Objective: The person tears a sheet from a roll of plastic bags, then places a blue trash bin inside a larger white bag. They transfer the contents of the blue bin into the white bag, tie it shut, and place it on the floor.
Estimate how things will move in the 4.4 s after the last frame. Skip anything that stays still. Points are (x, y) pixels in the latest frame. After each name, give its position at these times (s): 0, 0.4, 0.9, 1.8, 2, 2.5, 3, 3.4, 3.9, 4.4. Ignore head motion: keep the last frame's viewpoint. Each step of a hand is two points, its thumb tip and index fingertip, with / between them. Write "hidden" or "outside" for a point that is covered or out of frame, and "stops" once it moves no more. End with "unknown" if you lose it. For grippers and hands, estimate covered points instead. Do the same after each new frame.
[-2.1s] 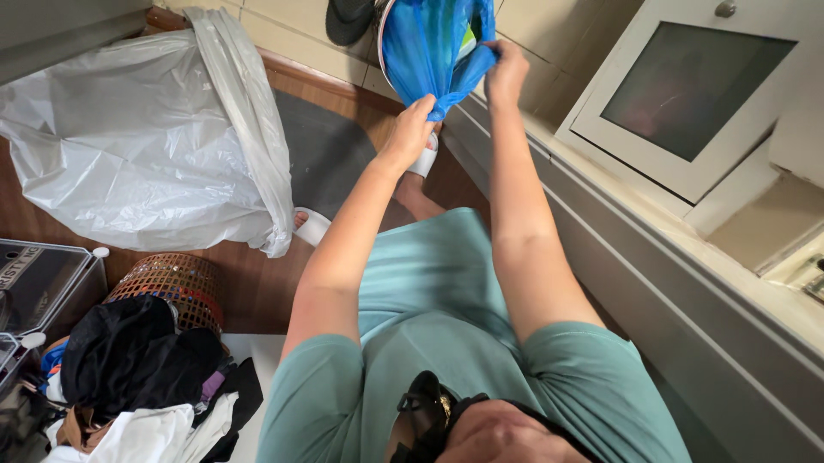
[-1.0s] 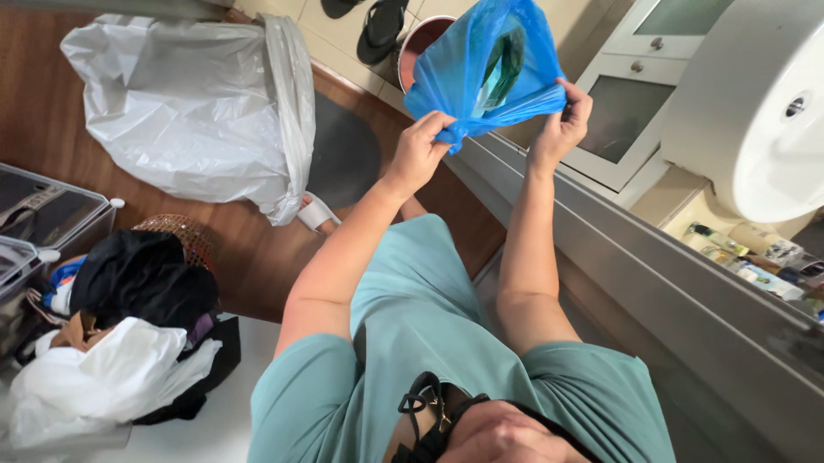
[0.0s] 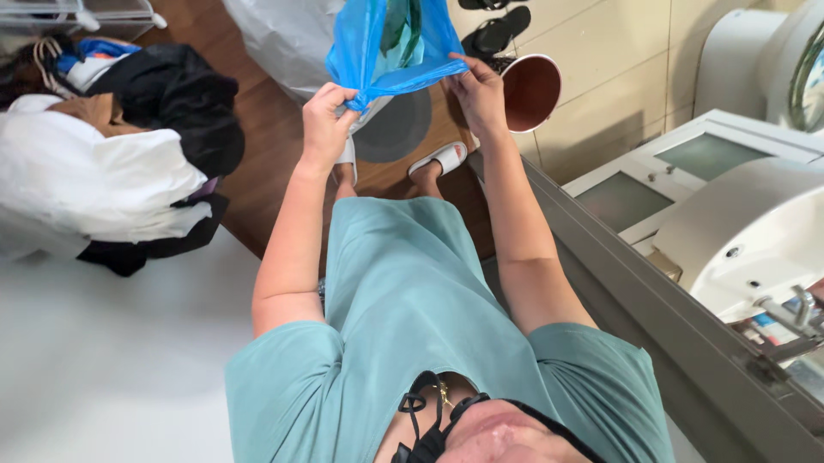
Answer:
blue plastic trash bag: (393, 45) (351, 67) (314, 100) (313, 149) (307, 186) (333, 246) (342, 266) (337, 308) (333, 302) (350, 286)
left hand: (363, 107)/(359, 96) (316, 128)/(309, 118) (308, 167)/(296, 160) (299, 193)/(301, 190) (316, 214)/(313, 215) (353, 249)/(350, 245) (380, 261)/(375, 255) (364, 304)/(362, 303) (351, 329)/(331, 328) (375, 327)/(348, 326)
right hand: (461, 67)/(453, 57) (436, 55)/(422, 58) (386, 65)/(394, 64) (367, 61)/(350, 55) (337, 125)/(317, 122) (305, 238)/(293, 242) (324, 284)/(317, 286) (316, 325)/(310, 329) (335, 260)/(335, 264) (374, 233)/(374, 232)

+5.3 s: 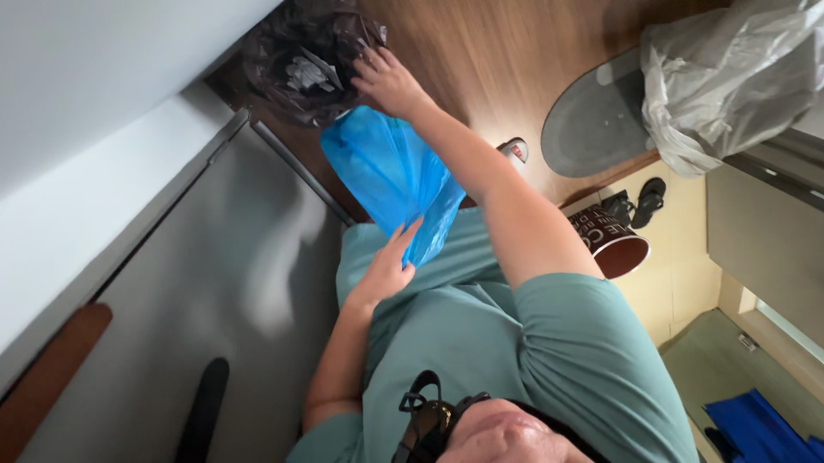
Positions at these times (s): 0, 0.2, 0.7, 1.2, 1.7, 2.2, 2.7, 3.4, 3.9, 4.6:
blue plastic trash bag: (393, 177) (394, 178) (409, 168) (452, 138) (532, 66) (607, 105) (566, 127) (458, 140) (412, 151) (397, 158)
gray lettered wastebasket with dark liner: (313, 67) (316, 64) (391, 43) (641, 78) (741, 192) (744, 197) (645, 193) (583, 187) (565, 171) (562, 205)
crumpled white tissues: (310, 73) (313, 72) (367, 39) (609, 54) (651, 207) hidden hidden hidden hidden (509, 180)
left hand: (408, 262)/(419, 219) (394, 260)/(403, 217) (402, 259)/(410, 215) (430, 211)/(442, 151) (514, 163)/(556, 79) (564, 212)/(651, 150) (568, 236)/(637, 158) (471, 250)/(509, 174) (437, 252)/(463, 177) (443, 248)/(471, 172)
right hand: (372, 91)/(360, 81) (367, 89)/(355, 75) (409, 87)/(408, 86) (604, 122)/(593, 104) (651, 259)/(633, 242) (642, 212)/(632, 199) (534, 200)/(523, 184) (455, 183)/(450, 174) (422, 190)/(424, 184) (540, 236)/(517, 229)

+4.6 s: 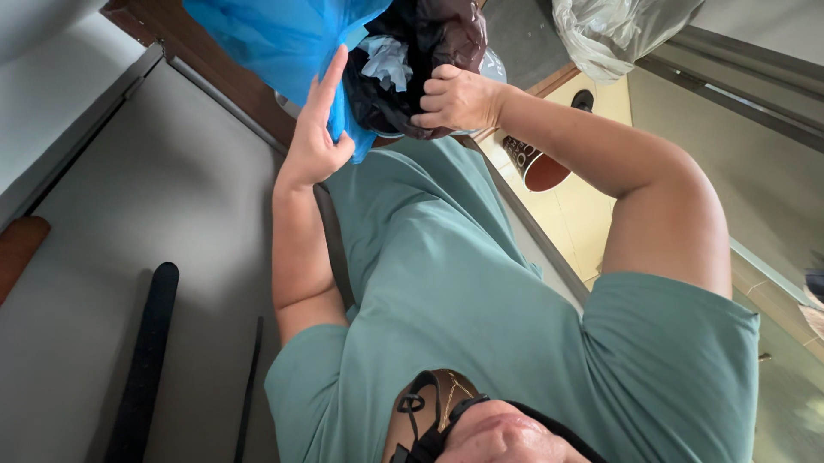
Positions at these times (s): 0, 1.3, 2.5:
blue plastic trash bag: (277, 45) (280, 30) (416, 27)
gray lettered wastebasket with dark liner: (418, 71) (408, 88) (473, 103)
left hand: (341, 134)/(344, 52) (336, 129)/(375, 65) (363, 65)/(368, 57)
right hand: (435, 123)/(415, 119) (363, 94)/(356, 28) (465, 58)/(494, 51)

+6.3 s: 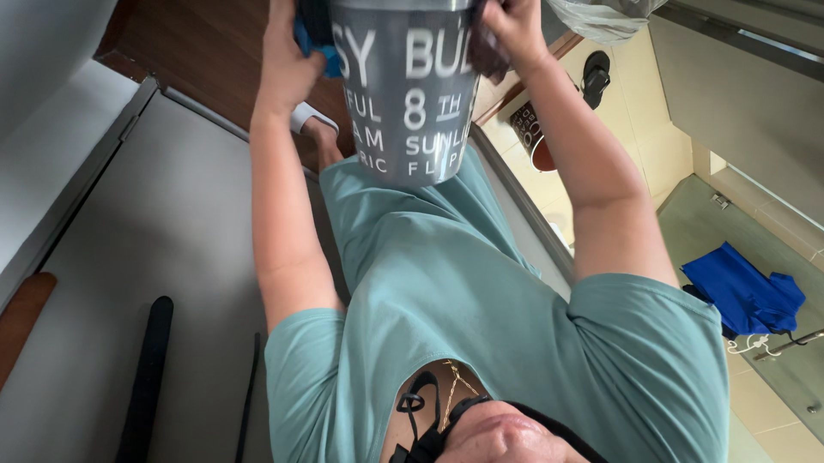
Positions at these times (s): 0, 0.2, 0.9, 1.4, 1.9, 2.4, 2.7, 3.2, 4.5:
blue plastic trash bag: (317, 46) (441, 34) (426, 40) (431, 54) (426, 37) (309, 12) (260, 1) outside (304, 12)
gray lettered wastebasket with dark liner: (406, 87) (407, 89) (446, 133) (454, 141) (453, 107) (434, 38) outside outside outside
crumpled white tissues: hidden hidden hidden hidden hidden (412, 5) hidden hidden outside
left hand: (317, 56)/outside (324, 57)/outside (345, 102)/(349, 90) (377, 92)/(358, 80) (383, 33)/(383, 26) (300, 9)/outside (254, 15)/(255, 3) (264, 41)/(273, 32) (276, 68)/(271, 56)
right hand: (475, 3)/outside (448, 110)/(470, 71) (475, 101)/(498, 70) (481, 143)/(503, 102) (469, 122)/(491, 83) (464, 88)/(452, 75) (442, 31)/(435, 17) (374, 1)/outside outside

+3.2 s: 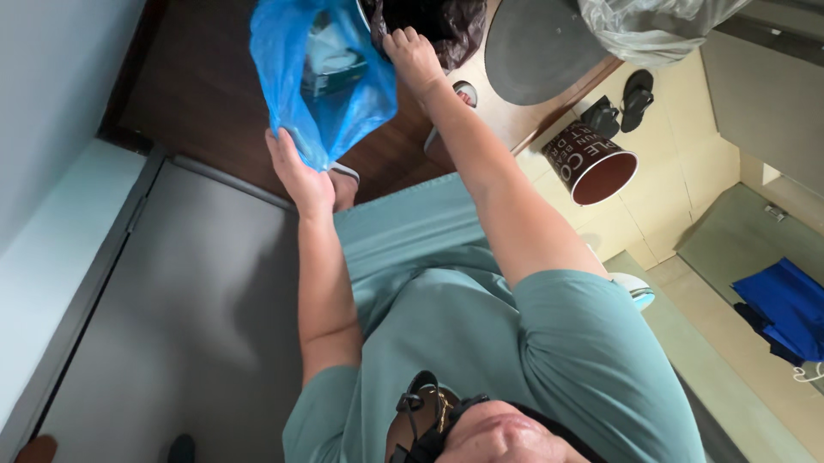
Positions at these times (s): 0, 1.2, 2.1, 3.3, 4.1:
blue plastic trash bag: (322, 77) (321, 85) (314, 93) (368, 178) (656, 141)
gray lettered wastebasket with dark liner: (427, 26) (421, 48) (423, 47) outside outside
crumpled white tissues: hidden (337, 67) (329, 69) (381, 170) (637, 118)
left hand: (277, 134)/(287, 118) (292, 153)/(285, 136) (275, 158)/(279, 145) (323, 248)/(328, 241) (738, 178)/(728, 177)
right hand: (396, 55)/(392, 46) (419, 8)/(427, 10) (449, 40)/(487, 26) (450, 83)/(404, 88) (672, 130)/(673, 108)

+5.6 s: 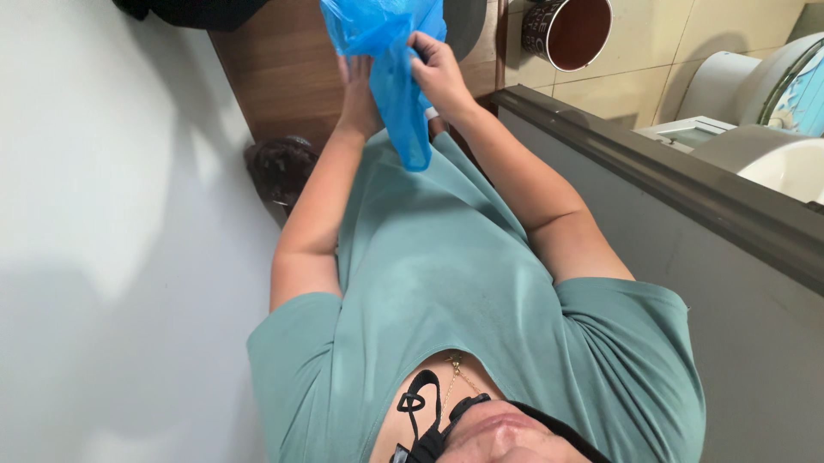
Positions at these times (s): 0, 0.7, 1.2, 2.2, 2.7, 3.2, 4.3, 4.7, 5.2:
blue plastic trash bag: (386, 36) (375, 34) (447, 64) (412, 91) (399, 104) (432, 51) (439, 20) (412, 30) (424, 22)
left hand: (396, 85)/(387, 43) (416, 65)/(416, 38) (422, 90)/(425, 22) (441, 68)/(460, 65) (420, 100)/(420, 94) (433, 64)/(427, 73) (407, 24)/(454, 32) (429, 46)/(446, 40) (427, 59)/(428, 58)
right hand: (402, 51)/(396, 51) (414, 107)/(449, 28) (419, 63)/(422, 36) (439, 18)/(440, 18) (416, 46)/(431, 71) (438, 39)/(437, 42) (442, 63)/(454, 41) (441, 56)/(447, 39) (430, 62)/(436, 58)

